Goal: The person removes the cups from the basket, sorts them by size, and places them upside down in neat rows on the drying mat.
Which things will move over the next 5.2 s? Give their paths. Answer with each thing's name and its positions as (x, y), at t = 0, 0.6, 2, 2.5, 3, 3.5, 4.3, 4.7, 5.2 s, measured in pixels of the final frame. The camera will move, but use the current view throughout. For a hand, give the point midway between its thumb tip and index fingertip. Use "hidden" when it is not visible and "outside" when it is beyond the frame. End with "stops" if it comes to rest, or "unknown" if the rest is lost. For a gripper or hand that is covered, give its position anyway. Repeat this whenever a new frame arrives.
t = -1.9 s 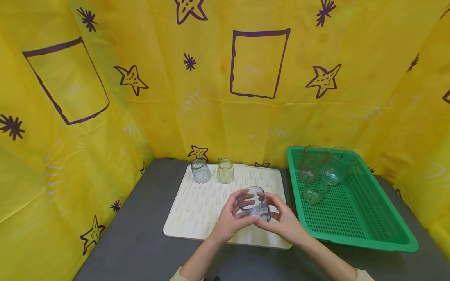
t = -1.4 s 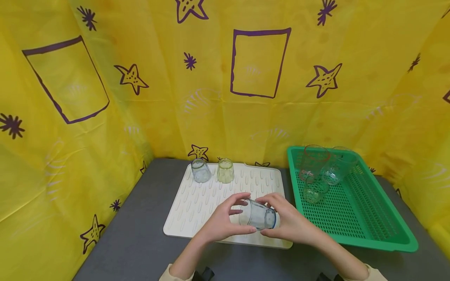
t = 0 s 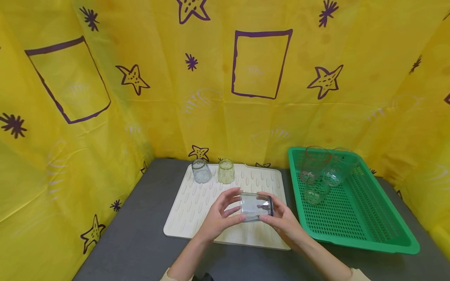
small blue-gray glass: (256, 207) (256, 187) (247, 174) stops
left hand: (238, 203) (184, 197) (177, 208) stops
right hand: (257, 205) (256, 186) (245, 171) (244, 170) (244, 169) (244, 169) (264, 161) (290, 165) (315, 175)

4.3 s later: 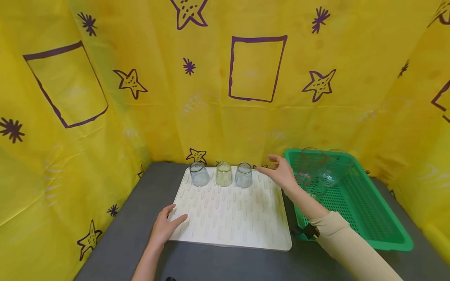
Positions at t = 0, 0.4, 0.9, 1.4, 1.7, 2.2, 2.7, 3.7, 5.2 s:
small yellow-green glass: (312, 192) (312, 192) (312, 192) (312, 192) (312, 192) (312, 191) (315, 188) (302, 186) (257, 209)
left hand: (176, 212) (176, 213) (177, 213) (177, 213) (177, 213) (177, 213) (180, 210) (218, 205) (253, 212)
right hand: (261, 162) (286, 166) (311, 175) (315, 186) (314, 187) (314, 188) (316, 184) (305, 179) (253, 209)

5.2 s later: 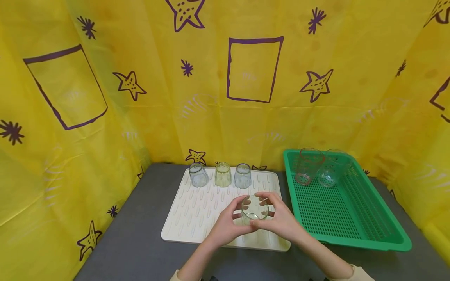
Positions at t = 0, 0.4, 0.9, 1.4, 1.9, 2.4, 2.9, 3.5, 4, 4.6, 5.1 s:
small yellow-green glass: (255, 209) (250, 210) (251, 208) (257, 215) (255, 220) (250, 211) (248, 213) (255, 194) (265, 184) (265, 178) (264, 178)
left hand: (251, 212) (246, 209) (245, 207) (242, 210) (245, 218) (238, 210) (236, 211) (191, 200) (170, 206) (171, 210) (172, 211)
right hand: (250, 209) (256, 206) (252, 213) (252, 218) (252, 224) (254, 212) (252, 212) (260, 193) (264, 180) (264, 175) (262, 174)

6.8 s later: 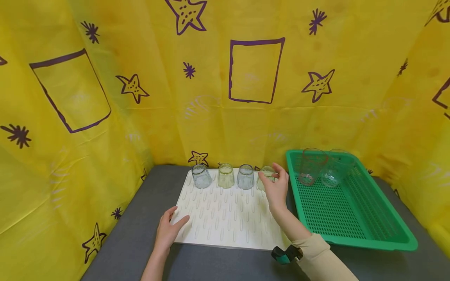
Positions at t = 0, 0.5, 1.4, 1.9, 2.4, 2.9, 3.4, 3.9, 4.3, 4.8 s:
tall clear glass: (335, 169) (335, 169) (335, 169) (335, 169) (336, 168) (336, 168) (344, 167) (344, 166) (322, 170) (286, 186)
left hand: (178, 213) (177, 214) (178, 214) (178, 214) (178, 214) (179, 215) (178, 215) (181, 212) (196, 204) (214, 202)
right hand: (265, 168) (294, 162) (343, 154) (349, 158) (347, 160) (346, 159) (356, 157) (352, 155) (332, 159) (291, 175)

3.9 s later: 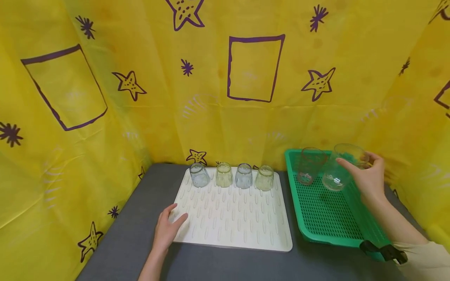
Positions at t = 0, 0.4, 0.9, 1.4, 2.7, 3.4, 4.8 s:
tall clear glass: (343, 167) (321, 171) (284, 187) (263, 202) (250, 210) (252, 205) (249, 208)
left hand: (178, 211) (193, 204) (211, 202) (236, 203) (243, 204) (237, 200) (233, 205)
right hand: (352, 156) (332, 160) (290, 176) (265, 193) (256, 204) (254, 212) (262, 203)

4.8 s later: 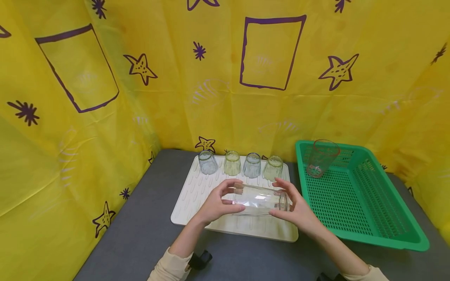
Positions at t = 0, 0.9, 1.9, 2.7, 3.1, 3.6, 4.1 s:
tall clear glass: (258, 200) (255, 196) (216, 186) (205, 187) stops
left hand: (241, 195) (235, 193) (183, 175) (180, 183) stops
right hand: (271, 195) (265, 196) (217, 179) (199, 180) (196, 180) (197, 181) (218, 171)

